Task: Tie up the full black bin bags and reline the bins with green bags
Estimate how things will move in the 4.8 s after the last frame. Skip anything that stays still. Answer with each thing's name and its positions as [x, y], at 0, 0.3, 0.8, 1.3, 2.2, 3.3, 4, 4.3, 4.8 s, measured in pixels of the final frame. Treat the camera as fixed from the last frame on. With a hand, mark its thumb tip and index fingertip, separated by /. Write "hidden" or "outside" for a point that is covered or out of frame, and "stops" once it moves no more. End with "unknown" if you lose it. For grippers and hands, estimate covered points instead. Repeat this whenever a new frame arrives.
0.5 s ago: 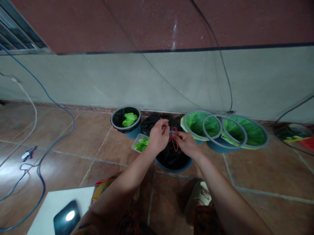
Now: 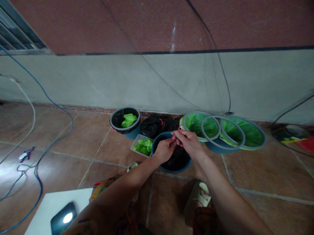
left hand: [175, 142]/[177, 146] [168, 138]/[170, 144] [166, 134]/[168, 140] [176, 154]/[178, 158] [172, 137]/[175, 143] [175, 140]/[180, 138] [169, 139]/[168, 143] [169, 140]/[168, 143] [165, 143]/[166, 146]
right hand: [175, 131]/[171, 136] [182, 134]/[182, 133] [180, 159]/[188, 163] [173, 141]/[176, 150] [178, 144]/[179, 152] [175, 143]/[171, 142] [188, 134]/[186, 134] [187, 136]/[188, 135] [188, 134]/[190, 136]

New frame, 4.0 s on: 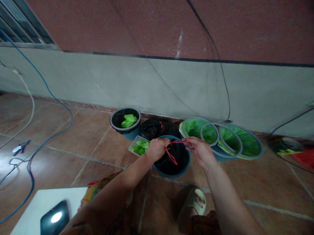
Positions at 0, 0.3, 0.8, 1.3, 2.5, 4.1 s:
left hand: [168, 143]/[167, 147] [168, 144]/[167, 147] [164, 146]/[165, 150] [171, 141]/[167, 149] [177, 145]/[174, 148] [172, 143]/[175, 146]
right hand: [188, 140]/[186, 140] [186, 142]/[187, 141] [188, 140]/[190, 142] [187, 136]/[187, 138] [176, 146]/[174, 149] [177, 144]/[174, 148]

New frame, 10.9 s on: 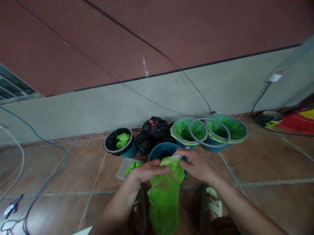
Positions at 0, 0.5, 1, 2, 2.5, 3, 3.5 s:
green bin bag: [165, 193] [175, 179] [157, 159] [153, 147] [158, 151] [164, 164] [168, 171]
right hand: [181, 161]/[172, 162] [189, 139]/[194, 132] [165, 168]/[164, 155] [195, 143]/[195, 139] [172, 153]/[171, 147] [170, 171]/[166, 173] [180, 164]/[179, 168]

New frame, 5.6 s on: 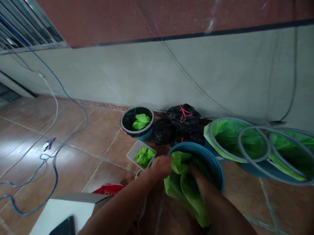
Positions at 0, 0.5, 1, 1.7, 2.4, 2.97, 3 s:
green bin bag: [186, 185] [192, 184] [186, 184] [197, 178] [197, 175] stops
left hand: [169, 167]/[171, 163] [171, 154]/[171, 151] [167, 150]/[167, 144] [183, 146]/[186, 145] [177, 143]/[181, 134] [194, 151]/[200, 146] [194, 152]/[199, 147]

